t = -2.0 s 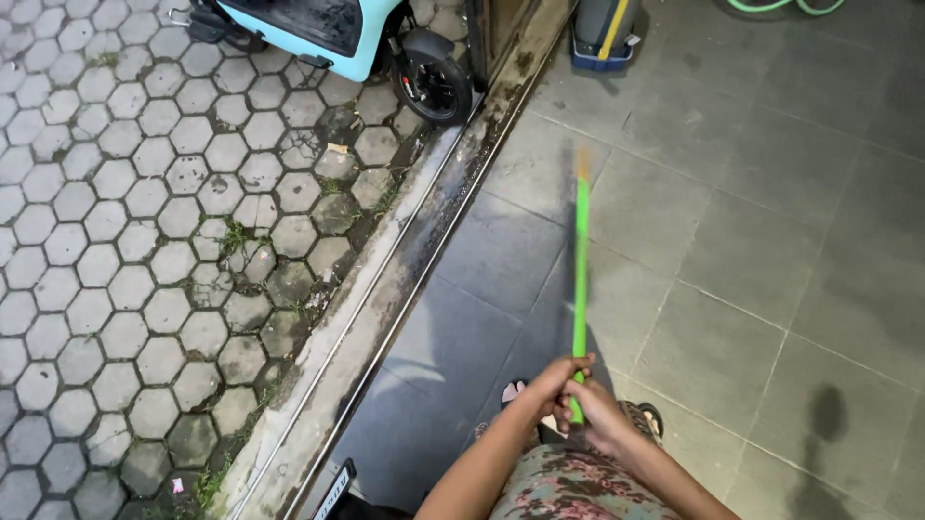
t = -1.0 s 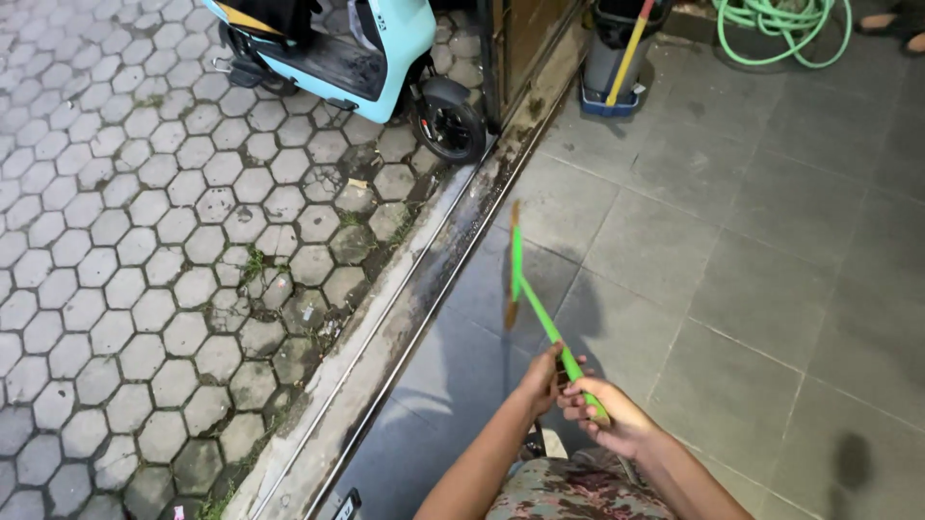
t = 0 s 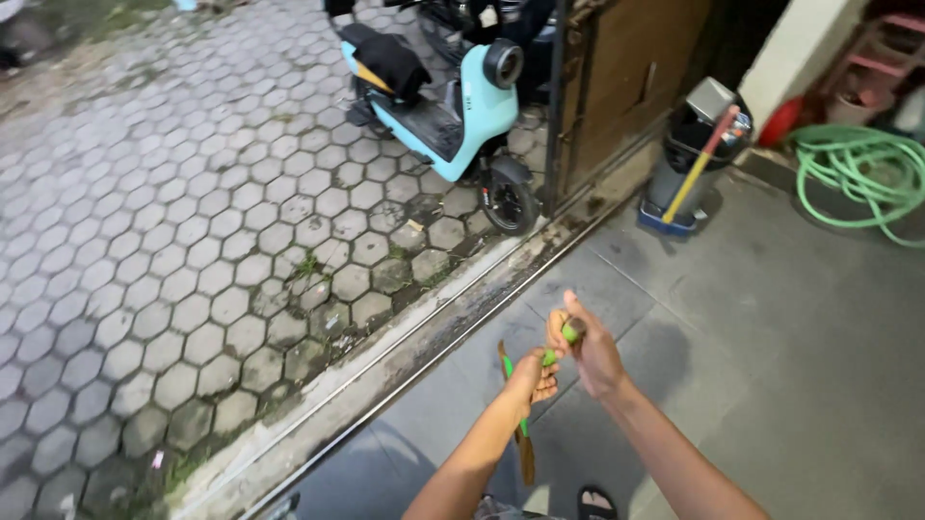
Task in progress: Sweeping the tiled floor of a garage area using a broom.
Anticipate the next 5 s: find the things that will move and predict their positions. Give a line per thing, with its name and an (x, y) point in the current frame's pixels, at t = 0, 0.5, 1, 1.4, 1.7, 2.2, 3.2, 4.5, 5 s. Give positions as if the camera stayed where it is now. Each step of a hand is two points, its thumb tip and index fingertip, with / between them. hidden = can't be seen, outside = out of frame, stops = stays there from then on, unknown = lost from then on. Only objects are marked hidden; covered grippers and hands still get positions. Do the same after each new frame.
green broom with brown bristles: (545, 360) (565, 430) (560, 515) outside outside outside outside outside outside
left hand: (545, 349)/(557, 359) (563, 363)/(553, 348) (550, 423)/(543, 410) (518, 465)/(535, 463) (541, 487)/(562, 497) outside outside outside outside
right hand: (573, 294)/(570, 344) (561, 304)/(573, 351) (552, 405)/(574, 453) (560, 482)/outside (603, 519)/outside outside outside outside outside

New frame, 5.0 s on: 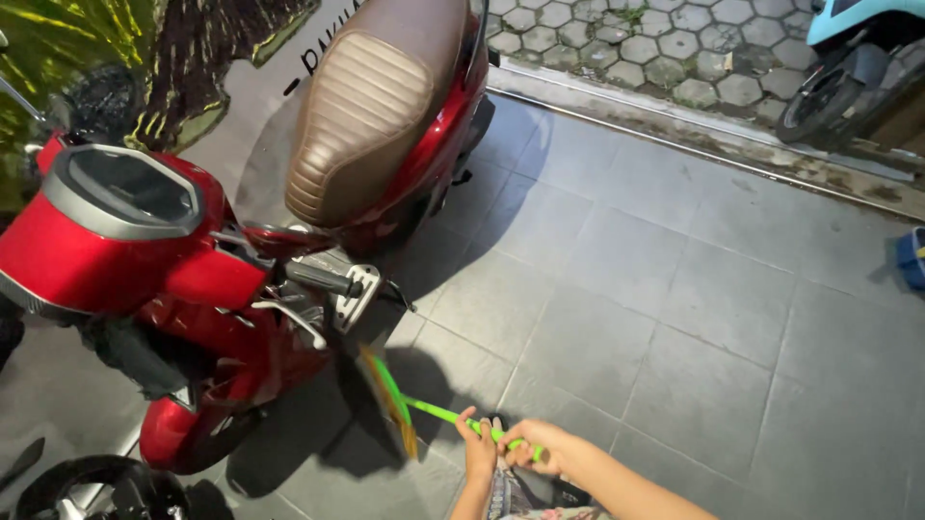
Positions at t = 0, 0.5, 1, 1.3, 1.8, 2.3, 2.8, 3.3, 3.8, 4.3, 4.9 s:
green broom with brown bristles: (431, 409) (504, 307) (449, 275) (472, 254) (558, 165) (554, 188) (619, 111) (505, 149) (579, 92) (549, 92) (636, 74)
left hand: (484, 415)/(471, 404) (482, 372)/(489, 371) (484, 322)/(498, 344) (497, 299)/(507, 307) (544, 249)/(556, 260) (589, 215)/(597, 233) (582, 168)/(591, 181) (544, 158)/(542, 174) (560, 125)/(564, 138) (564, 128)/(570, 142) (572, 107)/(577, 121)
right hand: (502, 441)/(503, 448) (537, 339)/(535, 344) (491, 336)/(496, 337) (529, 290)/(529, 296) (550, 242)/(549, 248) (603, 221)/(600, 226) (614, 173)/(615, 182) (553, 174)/(544, 180) (573, 134)/(570, 137) (579, 125)/(577, 129) (607, 115)/(607, 118)

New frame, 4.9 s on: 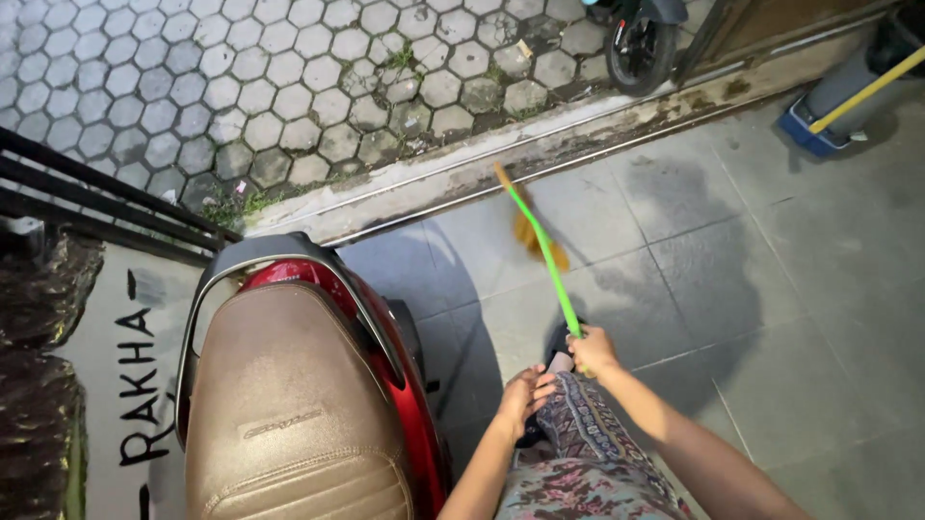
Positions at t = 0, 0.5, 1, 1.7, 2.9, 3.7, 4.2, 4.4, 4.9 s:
green broom with brown bristles: (552, 264) (552, 286) (552, 228) (553, 217) (565, 197) (638, 272) (648, 225) (743, 265) (749, 356)
left hand: (537, 370)/(548, 370) (549, 349)/(562, 348) (550, 324)/(564, 322) (584, 298)/(590, 309) (573, 283)/(569, 298) (592, 309)/(577, 312) (648, 322)/(641, 329) (700, 355)/(691, 361) (707, 391)/(686, 393)
right hand: (569, 338)/(566, 333) (615, 378)/(612, 354) (622, 339)/(612, 304) (620, 337)/(617, 308) (563, 285)/(559, 287) (558, 300)/(556, 303) (646, 325)/(640, 330) (673, 358)/(676, 348) (668, 385)/(673, 379)

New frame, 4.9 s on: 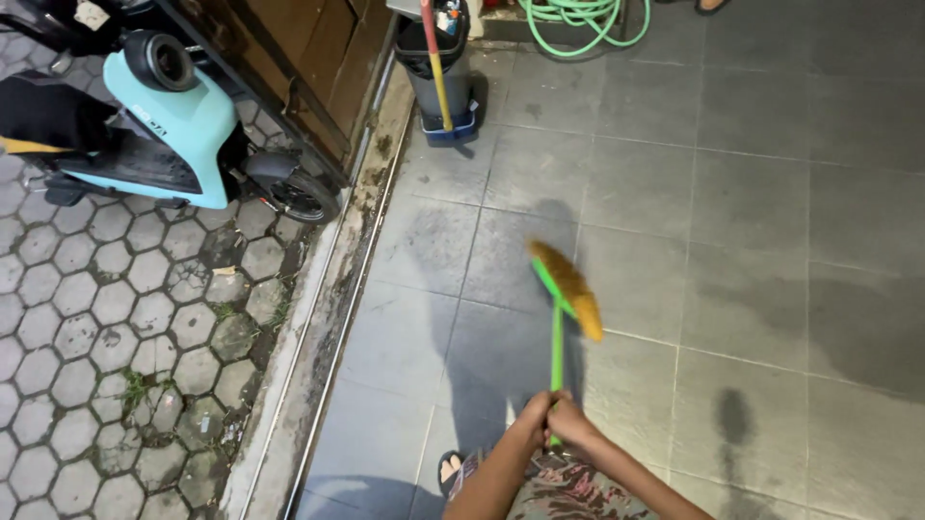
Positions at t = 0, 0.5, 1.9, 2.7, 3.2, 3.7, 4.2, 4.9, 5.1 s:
green broom with brown bristles: (558, 329) (458, 311) (426, 217) (580, 130) (481, 171) (418, 184) (526, 122) (680, 63) (731, 42)
left hand: (568, 388)/(561, 408) (531, 352)/(538, 358) (508, 256)/(512, 264) (588, 183)/(595, 189) (520, 200)/(531, 202) (489, 195)/(498, 204) (548, 180)/(553, 187) (700, 141)/(689, 155) (742, 117)/(729, 128)
right hand: (550, 407)/(548, 396) (536, 370)/(529, 371) (504, 256)/(505, 261) (577, 177)/(578, 182) (517, 202)/(517, 205) (497, 190)/(493, 191) (544, 179)/(546, 187) (701, 140)/(705, 149) (746, 116)/(751, 123)

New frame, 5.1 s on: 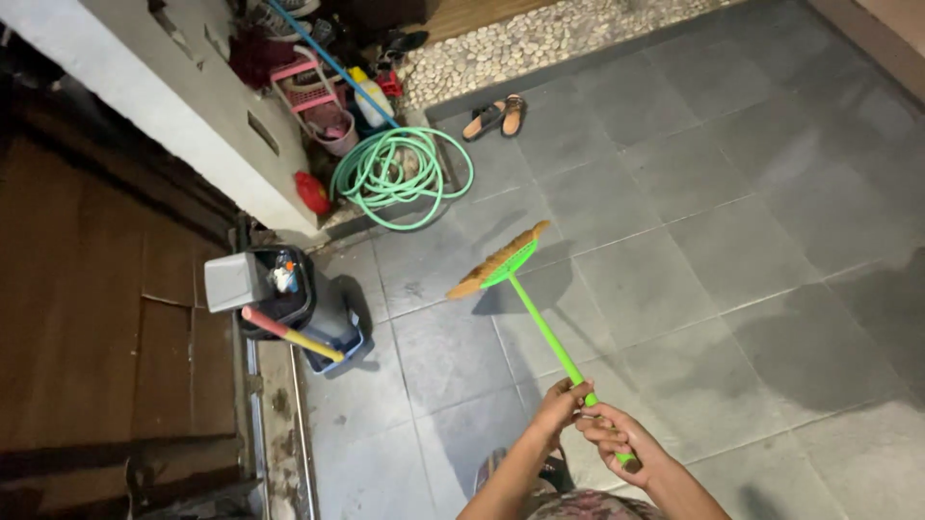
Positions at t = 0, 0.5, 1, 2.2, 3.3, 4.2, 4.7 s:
green broom with brown bristles: (533, 312) (537, 234) (492, 126) (468, 85) (480, 123) (512, 40) (558, 65)
left hand: (589, 382)/(584, 383) (579, 296)/(583, 302) (520, 183)/(527, 193) (491, 135)/(497, 142) (444, 120)/(448, 133) (485, 56)/(491, 75) (503, 65)/(509, 78)
right hand: (593, 408)/(602, 416) (581, 311)/(585, 318) (513, 200)/(515, 201) (495, 131)/(493, 138) (479, 155)/(473, 158) (513, 77)/(507, 75) (507, 88)/(509, 97)

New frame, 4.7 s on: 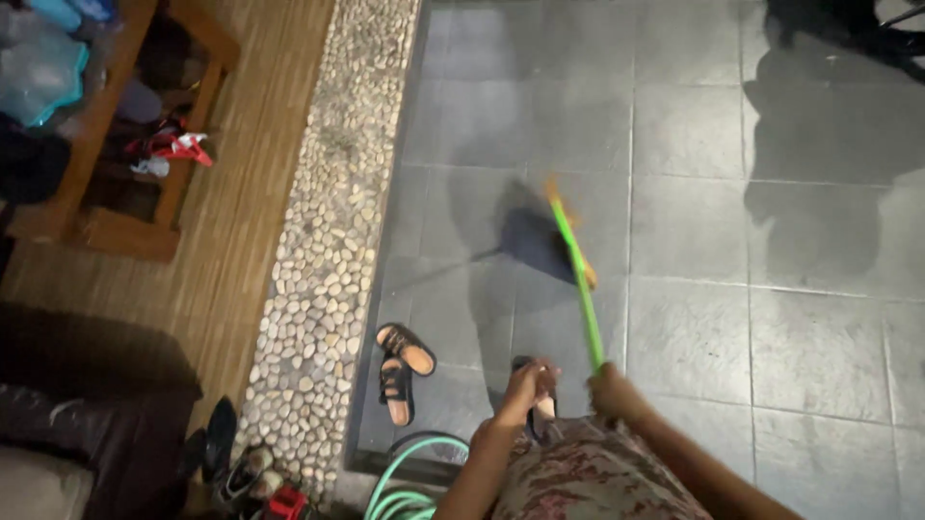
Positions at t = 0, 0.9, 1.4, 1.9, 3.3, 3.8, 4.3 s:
green broom with brown bristles: (582, 285) (663, 259) (715, 235) (572, 161) (802, 270) (788, 231) (594, 108)
left hand: (539, 359)/(551, 355) (644, 277)/(645, 287) (671, 272)/(671, 288) (595, 209)/(590, 217) (778, 316)/(778, 315) (676, 248)/(676, 256) (637, 167)/(632, 182)
right hand: (590, 383)/(600, 384) (719, 322)/(701, 325) (659, 319)/(675, 315) (595, 218)/(587, 224) (848, 358)/(826, 350) (716, 285)/(723, 291) (644, 165)/(652, 173)

